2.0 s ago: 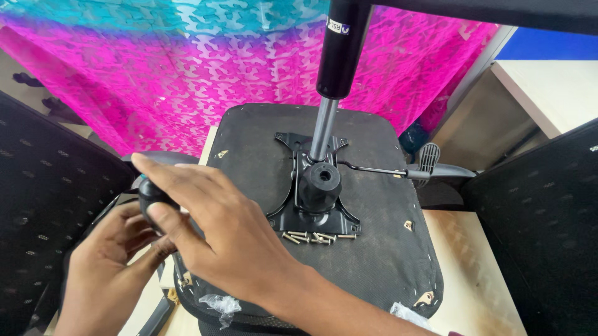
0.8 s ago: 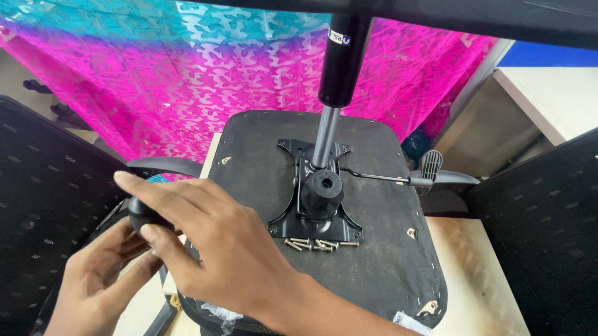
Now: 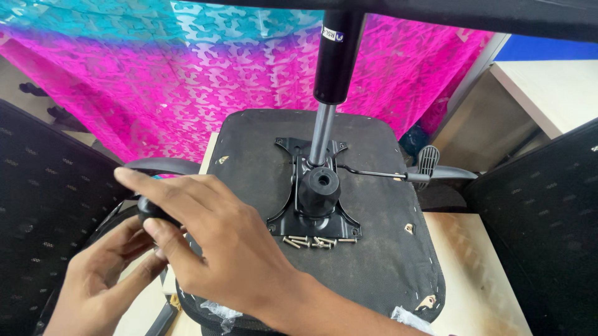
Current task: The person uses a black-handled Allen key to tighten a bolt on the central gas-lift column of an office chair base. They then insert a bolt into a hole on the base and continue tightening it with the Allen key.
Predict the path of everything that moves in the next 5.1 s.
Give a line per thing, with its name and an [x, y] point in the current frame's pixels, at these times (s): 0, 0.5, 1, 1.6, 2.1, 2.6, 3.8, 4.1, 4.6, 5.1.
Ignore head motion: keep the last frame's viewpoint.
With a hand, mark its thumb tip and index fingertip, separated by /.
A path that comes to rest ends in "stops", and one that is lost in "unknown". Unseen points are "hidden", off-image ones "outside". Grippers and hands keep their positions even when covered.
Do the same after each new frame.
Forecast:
left hand: [161, 256]/[161, 216] [159, 261]/[156, 222] [168, 255]/[154, 225] [165, 258]/[157, 214] [164, 259]/[164, 225] [161, 261]/[162, 228] [163, 261]/[158, 234] [165, 263]/[159, 231] [168, 252]/[160, 226] [166, 255]/[153, 221]
right hand: [145, 225]/[127, 178] [139, 223]/[125, 181] [136, 238]/[124, 194] [142, 229]/[130, 182] [163, 228]/[140, 171] [138, 233]/[121, 187] [148, 230]/[132, 184] [137, 237]/[122, 192] [150, 231]/[129, 173] [139, 227]/[125, 171]

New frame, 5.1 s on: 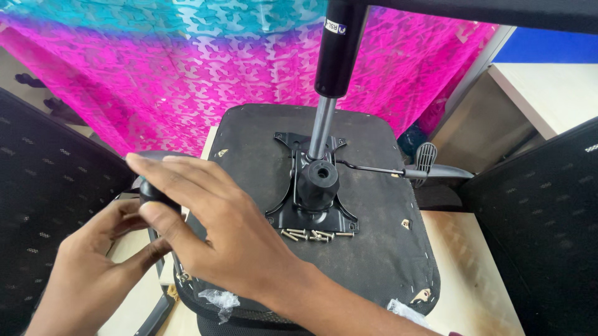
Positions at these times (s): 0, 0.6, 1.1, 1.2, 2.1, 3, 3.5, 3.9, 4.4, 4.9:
black-handled screwdriver: [158, 202] [150, 217] [150, 213] [145, 212] [149, 205] [152, 213] [141, 221] [141, 229] [147, 226] [132, 220]
left hand: [165, 245]/[153, 211] [168, 248]/[148, 204] [167, 251]/[154, 217] [161, 251]/[148, 224] [160, 248]/[151, 226] [188, 294]/[174, 269] [181, 283]/[178, 265] [181, 287]/[176, 270] [188, 284]/[179, 268] [180, 286]/[177, 270]
right hand: [142, 212]/[127, 156] [140, 238]/[123, 184] [137, 229]/[121, 179] [143, 226]/[123, 175] [133, 221]/[125, 168] [161, 227]/[136, 179] [134, 237]/[112, 187] [123, 246]/[100, 201] [123, 243]/[107, 198] [126, 237]/[101, 189]

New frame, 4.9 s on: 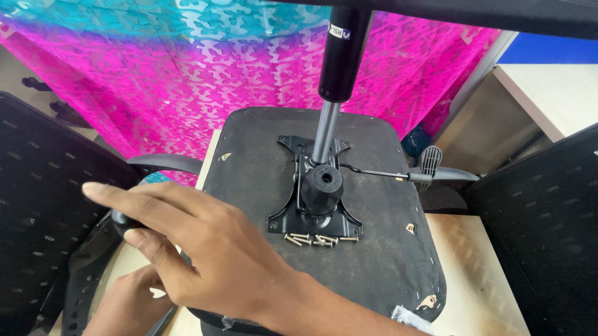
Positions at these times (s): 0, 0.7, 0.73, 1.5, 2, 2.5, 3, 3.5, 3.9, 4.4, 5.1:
black-handled screwdriver: [133, 228] [194, 187] [197, 185] [215, 181] [213, 183] [210, 187] [217, 173] [219, 155] [211, 164] [212, 164] [200, 162]
silver bolt: hidden [184, 278] [184, 278] [182, 279] [180, 278] [177, 280] [222, 268] [277, 253] stops
left hand: [182, 291]/[178, 275] [202, 283]/[181, 288] [202, 283]/[181, 288] [200, 282]/[179, 286] [194, 281]/[183, 281] [195, 283]/[187, 280] [261, 273]/[262, 260] [234, 222]/[220, 223] [213, 204]/[194, 205] [212, 207]/[204, 204] [213, 210]/[204, 207]
right hand: [127, 245]/[102, 198] [171, 192]/[165, 159] [175, 189]/[170, 156] [192, 183]/[187, 149] [192, 183]/[187, 149] [190, 191]/[182, 160] [196, 176]/[193, 138] [207, 148]/[214, 120] [193, 163]/[197, 136] [192, 162]/[197, 135] [175, 169]/[181, 134]

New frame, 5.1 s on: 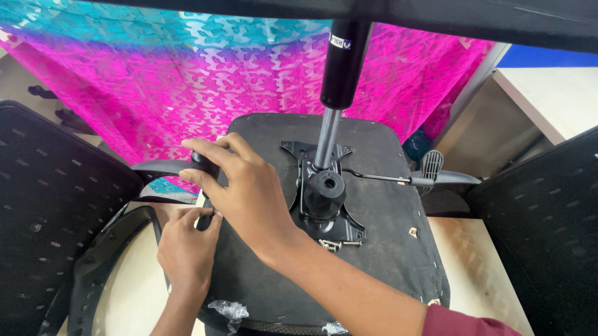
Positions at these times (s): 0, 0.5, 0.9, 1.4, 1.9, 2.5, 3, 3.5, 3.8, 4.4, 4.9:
left hand: [218, 216]/[209, 214] [217, 217]/[209, 216] [217, 217]/[210, 216] [222, 219]/[206, 207] [209, 191]/[189, 167] [218, 190]/[189, 160] [224, 186]/[203, 144] [219, 179]/[206, 143] [225, 178]/[218, 143] [216, 187]/[200, 152] [226, 184]/[208, 142]
right hand: [182, 177]/[187, 144] [188, 169]/[186, 135] [181, 168]/[180, 134] [193, 166]/[188, 127] [188, 160]/[178, 117] [195, 175]/[195, 145] [201, 164]/[198, 122] [204, 143]/[196, 107] [203, 143]/[204, 106] [205, 169]/[204, 136] [194, 152]/[187, 109]

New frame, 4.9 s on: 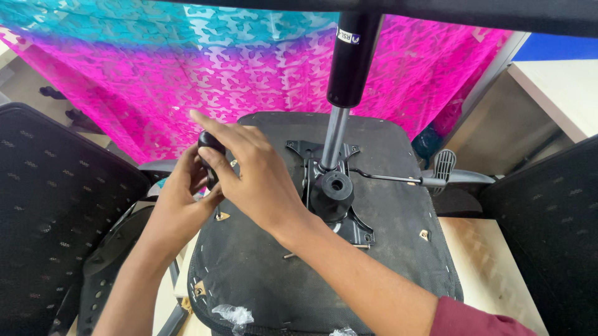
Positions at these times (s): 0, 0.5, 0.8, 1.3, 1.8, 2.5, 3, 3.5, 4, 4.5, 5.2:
left hand: [230, 182]/[212, 141] [218, 177]/[208, 143] [225, 178]/[215, 142] [223, 173]/[208, 141] [224, 171]/[199, 149] [221, 177]/[199, 152] [228, 179]/[208, 140] [223, 171]/[211, 138] [224, 172]/[201, 148] [220, 180]/[196, 147] [216, 178]/[195, 149]
right hand: [198, 150]/[190, 107] [197, 145]/[187, 101] [201, 152]/[198, 107] [208, 147]/[203, 104] [202, 160]/[203, 122] [196, 164]/[200, 119] [203, 159]/[198, 121] [205, 150]/[198, 104] [196, 153]/[196, 114] [203, 168]/[203, 141] [195, 157]/[196, 125]

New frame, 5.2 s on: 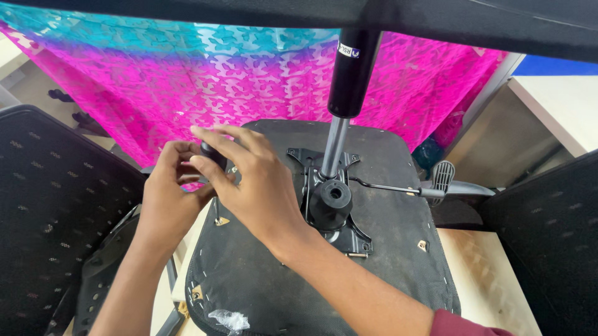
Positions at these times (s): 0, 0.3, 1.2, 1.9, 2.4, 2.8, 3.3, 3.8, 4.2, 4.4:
left hand: [217, 182]/[196, 153] [221, 180]/[212, 145] [219, 174]/[204, 143] [222, 177]/[209, 143] [217, 182]/[196, 150] [219, 180]/[194, 152] [222, 173]/[204, 138] [221, 177]/[214, 143] [221, 174]/[207, 140] [220, 171]/[208, 140]
right hand: [196, 161]/[197, 130] [209, 149]/[202, 112] [201, 148]/[199, 110] [208, 149]/[200, 110] [199, 164]/[199, 128] [197, 161]/[197, 126] [208, 162]/[209, 132] [202, 157]/[201, 125] [202, 160]/[199, 127] [203, 147]/[197, 108]

